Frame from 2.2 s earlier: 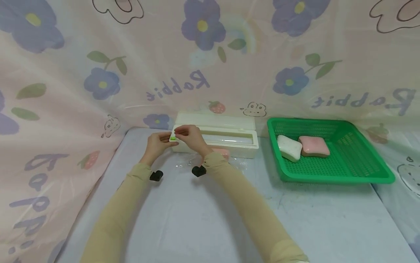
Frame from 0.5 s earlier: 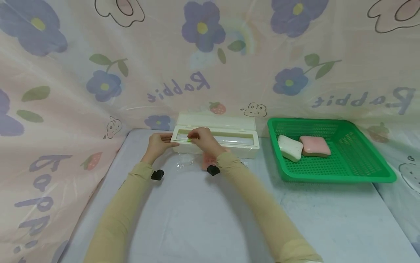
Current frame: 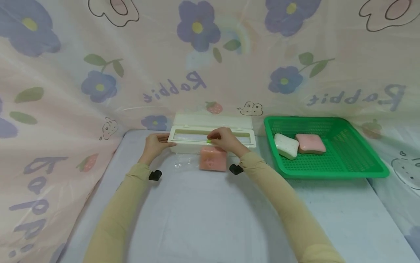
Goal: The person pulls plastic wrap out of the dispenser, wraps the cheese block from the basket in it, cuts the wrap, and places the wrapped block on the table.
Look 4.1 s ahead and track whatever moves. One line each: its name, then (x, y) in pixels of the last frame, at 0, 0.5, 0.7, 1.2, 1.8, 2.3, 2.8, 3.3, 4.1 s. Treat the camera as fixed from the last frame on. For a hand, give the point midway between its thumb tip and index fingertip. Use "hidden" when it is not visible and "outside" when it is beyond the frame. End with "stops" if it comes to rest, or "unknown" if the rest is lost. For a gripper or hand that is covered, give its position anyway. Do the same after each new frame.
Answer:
small green cutter slider: (209, 141) (224, 141) (233, 141) (234, 143) (246, 142) (252, 143) stops
left hand: (174, 140) (174, 140) (174, 140) (174, 140) (175, 140) (174, 139) (172, 143) (182, 156) (189, 159)
right hand: (210, 140) (226, 141) (234, 142) (236, 144) (246, 144) (254, 144) (251, 142) (246, 162) (238, 158)

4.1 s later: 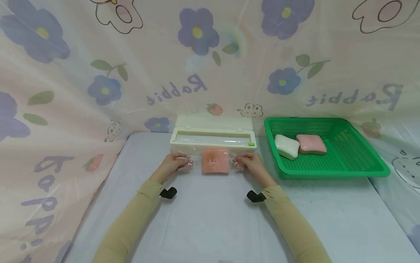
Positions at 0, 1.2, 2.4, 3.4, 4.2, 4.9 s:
pink cheese block: (215, 161) (214, 179) (213, 180) (217, 183) stops
left hand: (190, 159) (186, 175) (195, 184) (202, 170) (209, 175) (208, 174)
right hand: (238, 158) (243, 179) (223, 164) (234, 186) (214, 205) (210, 206)

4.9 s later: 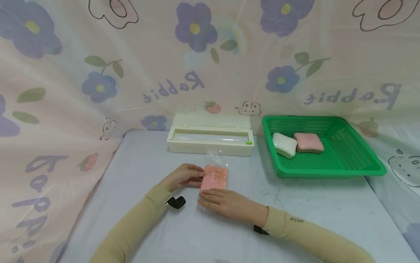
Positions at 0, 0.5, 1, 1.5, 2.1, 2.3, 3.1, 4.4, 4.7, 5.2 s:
left hand: (206, 173) (206, 174) (206, 174) (206, 174) (206, 174) (206, 174) (206, 172) (204, 169) (201, 174) (212, 196)
right hand: (207, 206) (211, 194) (215, 184) (217, 180) (219, 181) (220, 182) (213, 201) (232, 183) (237, 188) (232, 167)

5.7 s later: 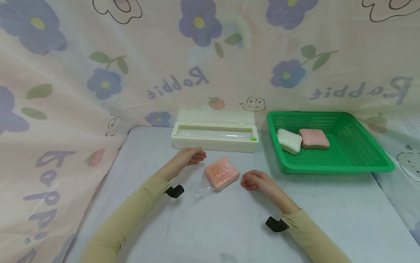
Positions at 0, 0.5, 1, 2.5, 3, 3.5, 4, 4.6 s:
left hand: (206, 154) (208, 165) (208, 170) (212, 167) (212, 167) (211, 167) (211, 167) (209, 163)
right hand: (246, 177) (240, 169) (239, 176) (220, 184) (222, 173) (221, 171) (225, 175) (215, 186)

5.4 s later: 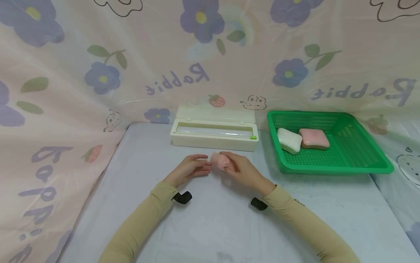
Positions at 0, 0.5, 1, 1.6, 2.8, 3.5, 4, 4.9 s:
pink cheese block: (222, 163) (210, 165) (173, 164) (153, 158) (158, 154) stops
left hand: (209, 161) (205, 168) (165, 163) (143, 157) (147, 142) (171, 129) (182, 126) (187, 131)
right hand: (225, 162) (221, 158) (194, 163) (170, 163) (199, 152) (246, 130) (249, 130) (246, 136)

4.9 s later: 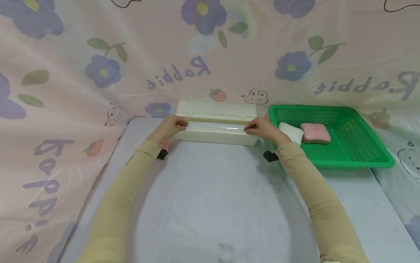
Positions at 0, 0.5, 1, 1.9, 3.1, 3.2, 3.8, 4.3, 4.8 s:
clear plastic wrap sheet: (216, 128) (216, 127) (216, 126) (216, 125) (215, 119) (216, 119) (216, 117) (214, 114) (214, 113)
left hand: (188, 126) (188, 125) (189, 123) (188, 122) (182, 111) (181, 110) (179, 108) (175, 101) (171, 99)
right hand: (248, 131) (247, 130) (247, 128) (248, 126) (253, 115) (254, 114) (256, 109) (257, 104) (259, 103)

